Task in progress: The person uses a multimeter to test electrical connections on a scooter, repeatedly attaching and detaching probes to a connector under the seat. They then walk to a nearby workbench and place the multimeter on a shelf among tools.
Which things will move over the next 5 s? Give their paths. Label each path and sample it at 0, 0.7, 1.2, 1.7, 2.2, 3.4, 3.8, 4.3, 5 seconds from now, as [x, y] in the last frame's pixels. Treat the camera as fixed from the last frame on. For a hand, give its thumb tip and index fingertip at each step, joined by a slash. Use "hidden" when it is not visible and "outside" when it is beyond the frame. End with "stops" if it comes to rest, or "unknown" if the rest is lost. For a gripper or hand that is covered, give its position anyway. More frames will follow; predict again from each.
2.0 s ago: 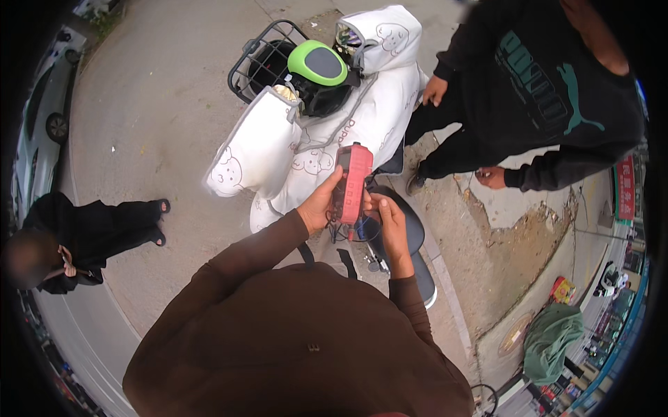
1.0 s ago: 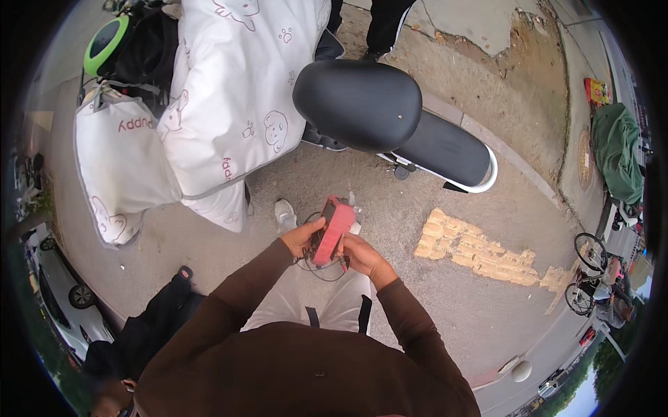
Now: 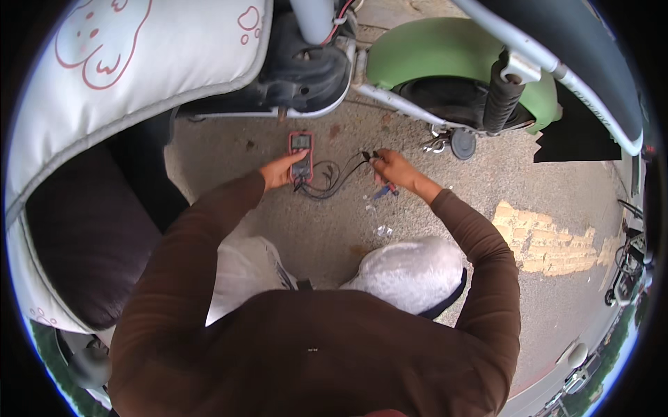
red digital multimeter: [301, 157] [302, 173] [221, 73] [226, 63] stops
red-tipped test probe with blue lead: [376, 173] [381, 239] [296, 171] [296, 171] [302, 166] [331, 57] [307, 39] [297, 15] [303, 3]
black test probe with blue tape: [382, 181] [403, 226] [396, 161] [370, 183] [374, 175] [378, 44] [372, 38] [403, 53] [393, 45]
left hand: [304, 153]/[309, 155] [295, 173]/[305, 165] [207, 66]/[231, 70] [265, 177]/[253, 176] [305, 174]/[311, 162] [329, 47]/[333, 31] [329, 17]/[343, 2] [327, 8]/outside [332, 6]/outside
right hand: [369, 161]/[374, 170] [403, 233]/[383, 227] [385, 149]/[364, 148] [361, 165]/[351, 168] [366, 154]/[365, 146] [373, 17]/[376, 9] [365, 11]/outside [368, 25]/[376, 12] [372, 20]/[379, 12]

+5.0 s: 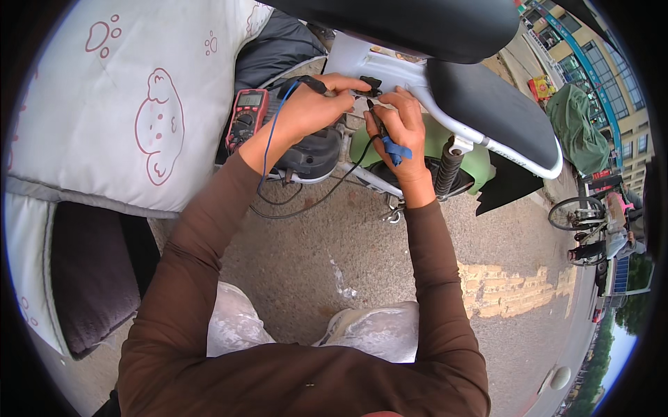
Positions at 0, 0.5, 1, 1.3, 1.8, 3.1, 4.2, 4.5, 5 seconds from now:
red-tipped test probe with blue lead: [322, 89] [324, 90] [321, 119] [320, 116] [322, 113] [341, 117] [348, 116] stops
black test probe with blue tape: [383, 132] [394, 125] [395, 123] [395, 123] [398, 119] hidden [397, 118] stops
left hand: [349, 98]/[366, 91] [351, 98]/[367, 89] [354, 107]/[359, 98] [351, 105]/[363, 85] [354, 102]/[360, 82] [359, 103]/[353, 99] stops

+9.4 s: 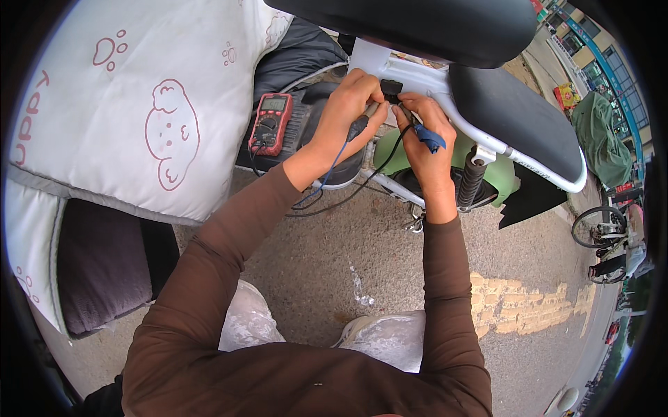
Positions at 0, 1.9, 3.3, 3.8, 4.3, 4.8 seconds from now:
red-tipped test probe with blue lead: [367, 115] [372, 113] [372, 113] [372, 113] [373, 112] [381, 122]

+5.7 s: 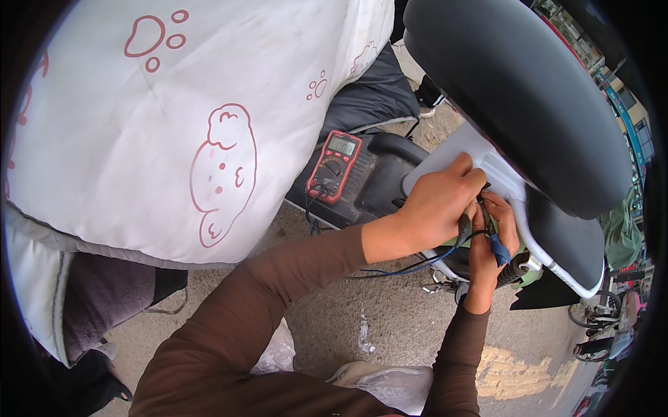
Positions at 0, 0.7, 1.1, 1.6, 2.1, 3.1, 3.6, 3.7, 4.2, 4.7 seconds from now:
red-tipped test probe with blue lead: [467, 219] [467, 221] [430, 196] [429, 194] [430, 195] [467, 219] stops
black test probe with blue tape: hidden [491, 231] [468, 216] [467, 215] [466, 215] [491, 228] [491, 229] [491, 229] [490, 227] hidden
left hand: [473, 198]/[467, 192] [473, 201]/[468, 193] [454, 183]/[448, 181] [454, 183]/[449, 182] [455, 185]/[451, 183] [473, 197]/[467, 191] stops

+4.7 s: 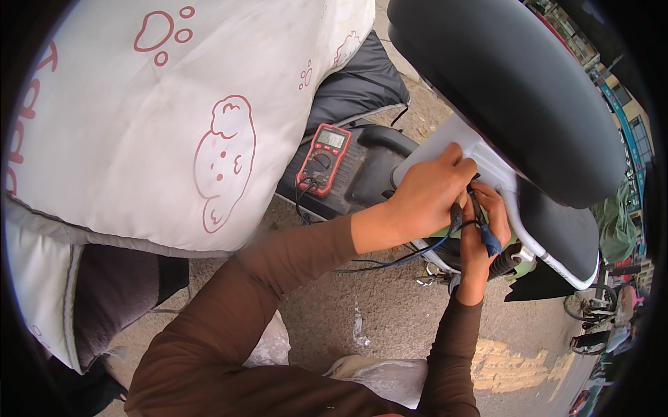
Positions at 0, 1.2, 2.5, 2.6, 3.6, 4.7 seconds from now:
red-tipped test probe with blue lead: [457, 211] [438, 185] [372, 232] [372, 234] [319, 252] [313, 270]
black test probe with blue tape: hidden [467, 204] [355, 242] [347, 247] [340, 240] [334, 260]
left hand: [464, 189]/[458, 183] [455, 180]/[449, 174] [371, 224]/[395, 216] [366, 228]/[392, 222] [348, 242]/[355, 236] [342, 258]/[338, 272]

